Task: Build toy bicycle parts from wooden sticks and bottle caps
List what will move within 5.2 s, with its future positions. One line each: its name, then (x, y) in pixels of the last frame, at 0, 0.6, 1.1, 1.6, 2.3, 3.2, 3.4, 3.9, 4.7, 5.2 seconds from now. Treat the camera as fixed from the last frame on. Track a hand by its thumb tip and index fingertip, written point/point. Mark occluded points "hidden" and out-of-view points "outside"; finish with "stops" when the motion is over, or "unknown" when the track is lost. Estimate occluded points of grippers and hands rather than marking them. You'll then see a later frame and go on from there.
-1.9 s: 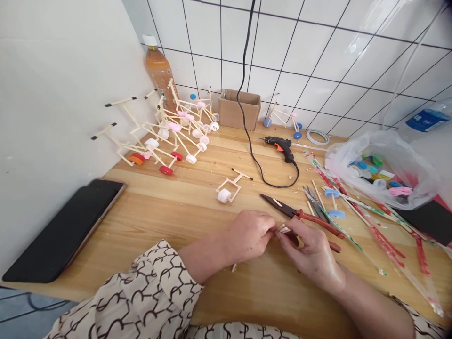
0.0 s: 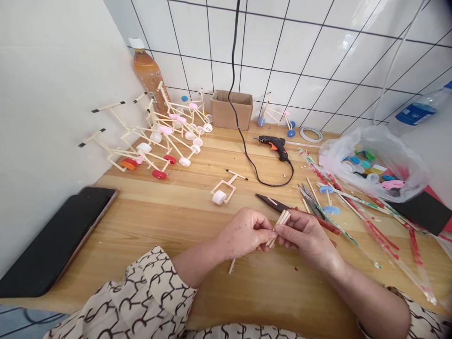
short wooden stick: (277, 226) (277, 227) (278, 245) (270, 242) stops
short wooden stick: (278, 228) (279, 228) (280, 251) (274, 253) stops
short wooden stick: (280, 229) (287, 228) (292, 213) hidden hidden (279, 207) (280, 208) (281, 211) (281, 213) (282, 217)
long wooden stick: (233, 263) (233, 263) (233, 263) (237, 253) (255, 219) (277, 215) (279, 216) (281, 220) (281, 224) (284, 229)
left hand: (278, 236)/(273, 243) (270, 241)/(268, 250) (271, 253)/(264, 252) (250, 226)/(241, 232) (248, 217)/(250, 222) (275, 214)/(272, 216) (275, 215)/(272, 219) (276, 218)/(276, 223) (273, 219)/(272, 226) (282, 221)/(278, 223)
right hand: (274, 226)/(281, 235) (281, 223)/(287, 232) (286, 209)/(289, 217) (274, 202)/(275, 210) (320, 188)/(322, 195) (274, 214)/(274, 216) (274, 214)/(274, 218) (272, 218)/(272, 220) (277, 220)/(272, 213) (278, 223)/(273, 219)

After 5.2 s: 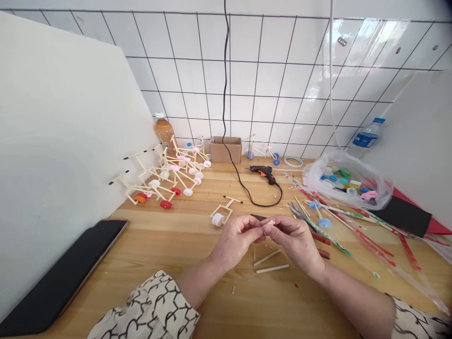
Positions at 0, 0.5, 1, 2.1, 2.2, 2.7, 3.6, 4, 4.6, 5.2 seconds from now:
short wooden stick: (269, 224) (269, 227) (269, 227) (269, 231) (269, 231) (262, 233) (260, 228) (258, 226) (259, 233) (259, 233)
long wooden stick: (266, 226) (265, 228) (265, 228) (266, 233) (266, 233) (259, 233) (243, 209) (256, 209) (262, 224) (262, 227)
left hand: (270, 228)/(268, 232) (269, 230)/(266, 234) (269, 230)/(266, 234) (269, 232)/(268, 236) (268, 233)/(268, 237) (257, 234)/(261, 242) (262, 235)/(267, 239) (261, 223)/(260, 224) (262, 231)/(261, 237) (261, 233)/(260, 240)
right hand: (265, 228)/(262, 227) (274, 220)/(266, 226) (273, 218)/(264, 227) (272, 223)/(266, 231) (271, 223)/(266, 231) (267, 233)/(263, 239) (264, 237)/(265, 244) (257, 235)/(259, 239) (256, 235)/(254, 242) (260, 239)/(253, 243)

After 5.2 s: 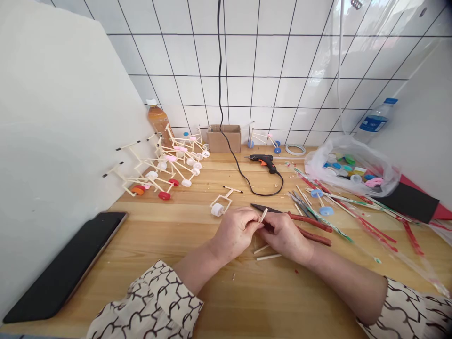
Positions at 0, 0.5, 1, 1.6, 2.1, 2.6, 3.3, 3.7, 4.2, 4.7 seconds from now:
short wooden stick: (260, 222) (261, 222) (261, 223) (263, 216) (264, 215) (263, 216) (265, 215) (265, 214) (256, 212) (249, 207)
long wooden stick: (263, 217) (265, 215) (264, 215) (266, 214) (267, 214) (266, 215) (269, 212) (272, 208) (261, 204) (254, 197)
left hand: (261, 222)/(260, 229) (262, 223)/(261, 230) (262, 223)/(261, 230) (261, 223)/(262, 231) (258, 222)/(261, 231) (256, 221)/(261, 230) (265, 222)/(267, 228) (268, 218)/(269, 226) (262, 211)/(261, 218) (255, 205)/(256, 211)
right hand: (261, 228)/(253, 231) (262, 228)/(255, 232) (262, 230)/(253, 233) (269, 225)/(264, 222) (261, 220)/(264, 226) (260, 219)/(265, 228) (262, 218)/(265, 225) (262, 212)/(269, 218) (289, 222)/(296, 223) (301, 228)/(299, 234)

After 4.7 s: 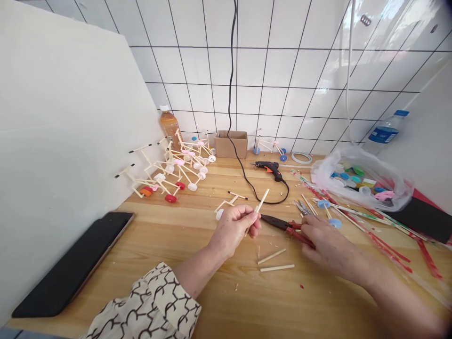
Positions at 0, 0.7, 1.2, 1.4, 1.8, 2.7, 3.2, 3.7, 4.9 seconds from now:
red-handled pliers: (292, 228) (289, 221) (284, 226) (283, 227) (281, 228) (280, 230) stops
short wooden stick: (254, 216) (243, 216) (241, 219) (244, 224) hidden hidden hidden hidden hidden
long wooden stick: (260, 205) (248, 201) (247, 202) (251, 205) (260, 214) (264, 219) stops
left hand: (261, 214)/(261, 220) (252, 205)/(252, 211) (249, 206)/(250, 211) (252, 210)/(254, 215) (261, 220)/(260, 227) (264, 225)/(265, 234) stops
right hand: (307, 240)/(304, 246) (297, 238)/(286, 236) (293, 246)/(283, 237) (292, 248)/(281, 238) (291, 250)/(281, 242) (291, 252)/(279, 239) (291, 251)/(279, 240) (291, 252)/(279, 239) (286, 252)/(280, 236)

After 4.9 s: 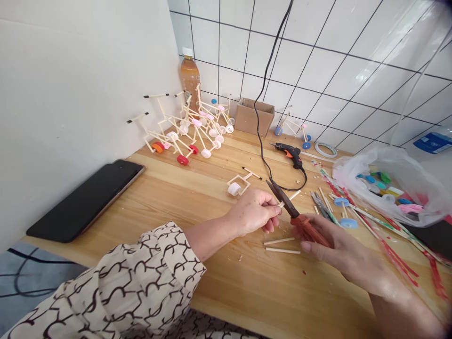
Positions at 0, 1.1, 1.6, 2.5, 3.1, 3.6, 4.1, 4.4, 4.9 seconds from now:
red-handled pliers: (298, 219) (298, 225) (298, 225) (298, 226) (304, 228) (301, 228) (333, 231) (331, 230) (336, 223)
short wooden stick: hidden hidden hidden hidden hidden (275, 213) (276, 202) stops
left hand: (280, 209)/(282, 217) (279, 215)/(279, 223) (279, 216)/(279, 225) (279, 216)/(280, 224) (283, 218)/(284, 222) (282, 217)/(281, 221) (292, 199)/(286, 201) (290, 199)/(287, 201) (290, 196)/(285, 197)
right hand: (300, 240)/(293, 223) (315, 251)/(314, 250) (316, 252)/(315, 251) (313, 252)/(310, 251) (317, 258)/(315, 251) (314, 257)/(307, 249) (330, 245)/(332, 241) (329, 242)/(331, 239) (330, 228)/(341, 232)

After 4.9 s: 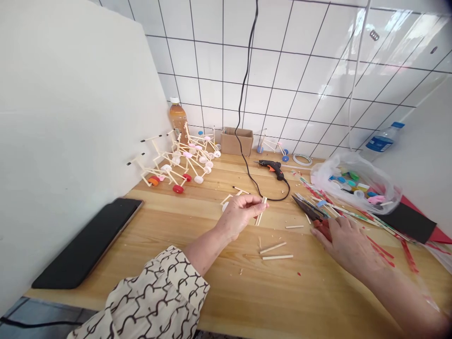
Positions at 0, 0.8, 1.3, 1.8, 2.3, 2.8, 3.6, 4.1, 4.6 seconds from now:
short wooden stick: (261, 211) (267, 209) (266, 213) (266, 214) (266, 216) (269, 220) (270, 220) (268, 218) (265, 216)
long wooden stick: (262, 212) (270, 209) (267, 213) (267, 214) (268, 216) (271, 220) (272, 220) (270, 219) (267, 216)
left hand: (271, 205)/(269, 207) (270, 214)/(272, 214) (267, 216)/(269, 212) (267, 216)/(268, 218) (269, 218)/(269, 220) (270, 219)/(271, 221) (271, 221)/(272, 225) (269, 220)/(270, 222) (268, 219)/(267, 222)
right hand: (315, 228)/(325, 229) (265, 217)/(267, 223) (262, 220)/(260, 224) (262, 220)/(261, 227) (264, 222)/(260, 226) (266, 223)/(261, 227) (268, 224)/(271, 229) stops

